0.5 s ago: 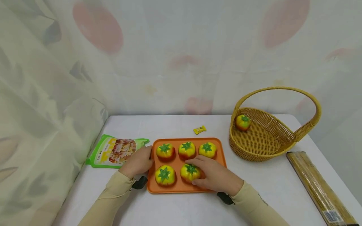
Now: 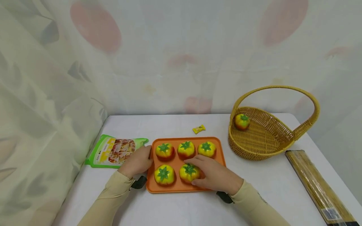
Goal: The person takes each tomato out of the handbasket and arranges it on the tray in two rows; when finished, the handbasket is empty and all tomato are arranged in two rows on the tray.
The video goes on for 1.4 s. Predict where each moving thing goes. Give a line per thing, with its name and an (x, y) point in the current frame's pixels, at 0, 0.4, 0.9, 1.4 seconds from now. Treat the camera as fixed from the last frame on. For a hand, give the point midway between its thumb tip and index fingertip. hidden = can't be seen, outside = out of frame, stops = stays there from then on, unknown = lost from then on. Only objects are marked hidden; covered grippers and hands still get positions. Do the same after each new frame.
right hand: (184, 174) (189, 170) (232, 135) (243, 119)

